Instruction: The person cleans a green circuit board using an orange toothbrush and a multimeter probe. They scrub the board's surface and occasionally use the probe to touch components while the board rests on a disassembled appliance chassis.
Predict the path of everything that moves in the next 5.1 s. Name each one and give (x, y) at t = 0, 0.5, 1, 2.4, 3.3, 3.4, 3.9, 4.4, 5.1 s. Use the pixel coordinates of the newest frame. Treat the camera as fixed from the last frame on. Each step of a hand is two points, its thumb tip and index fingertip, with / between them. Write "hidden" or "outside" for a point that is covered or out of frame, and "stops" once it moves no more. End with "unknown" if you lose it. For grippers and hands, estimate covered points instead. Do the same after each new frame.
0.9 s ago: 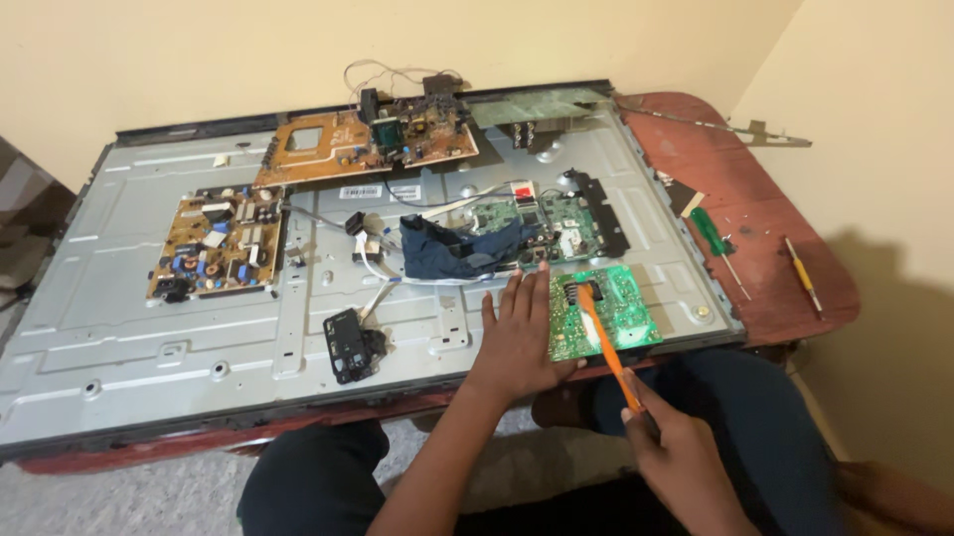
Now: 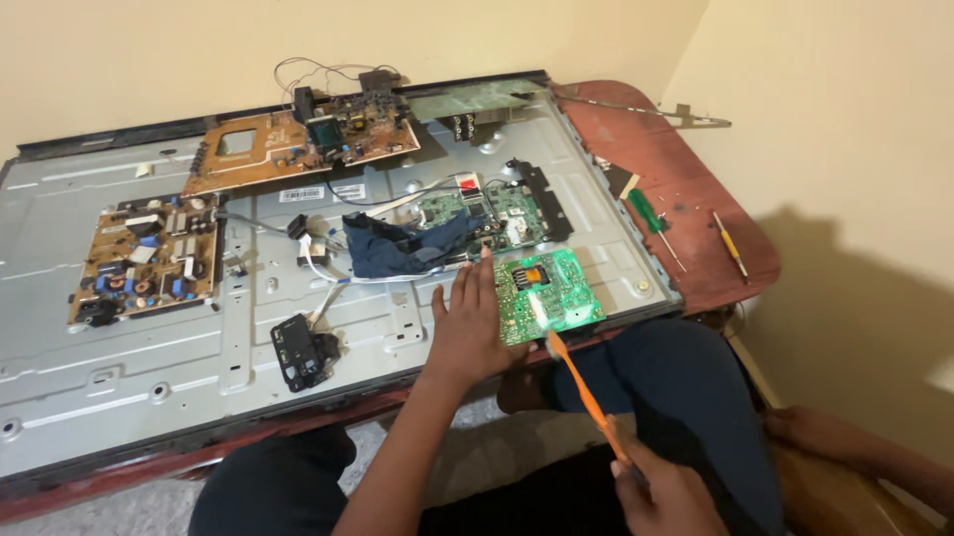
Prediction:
orange toothbrush: (590, 404) (602, 378) (567, 372) (553, 361) (614, 395) (617, 376) (617, 384) (613, 349) (592, 345)
small dark probe tool: (637, 476) (631, 455) (625, 435) hidden hidden hidden (630, 416) hidden hidden
left hand: (533, 351)/(482, 254) (529, 352)/(485, 255) (528, 351)/(483, 258) (511, 359)/(447, 241) (512, 363)/(469, 266) (517, 350)/(467, 256) (532, 344)/(482, 257) (538, 347)/(494, 286) (499, 311)/(484, 318)
right hand: (619, 473)/(618, 422) (616, 451)/(619, 411) (608, 427)/(609, 380) (587, 413)/(572, 365) (601, 434)/(619, 407) (608, 422)/(620, 405) (607, 426)/(610, 412) (615, 423)/(620, 390) (610, 416)/(619, 381)

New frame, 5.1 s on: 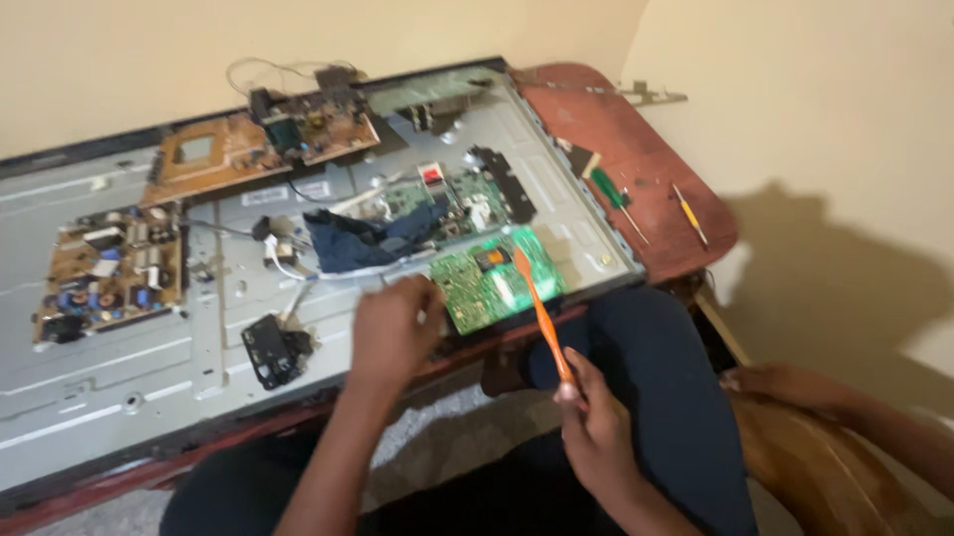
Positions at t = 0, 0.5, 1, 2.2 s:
orange toothbrush: (546, 322) (426, 258) (408, 256) (410, 270)
small dark probe tool: hidden hidden (580, 237) (566, 261)
left hand: (449, 295)/(436, 303) (437, 278)/(443, 295) (443, 283)/(428, 276) (440, 288)/(423, 282)
right hand: (566, 387)/(574, 354) (510, 306)/(510, 303) (553, 246)/(556, 232) (542, 260)/(546, 259)

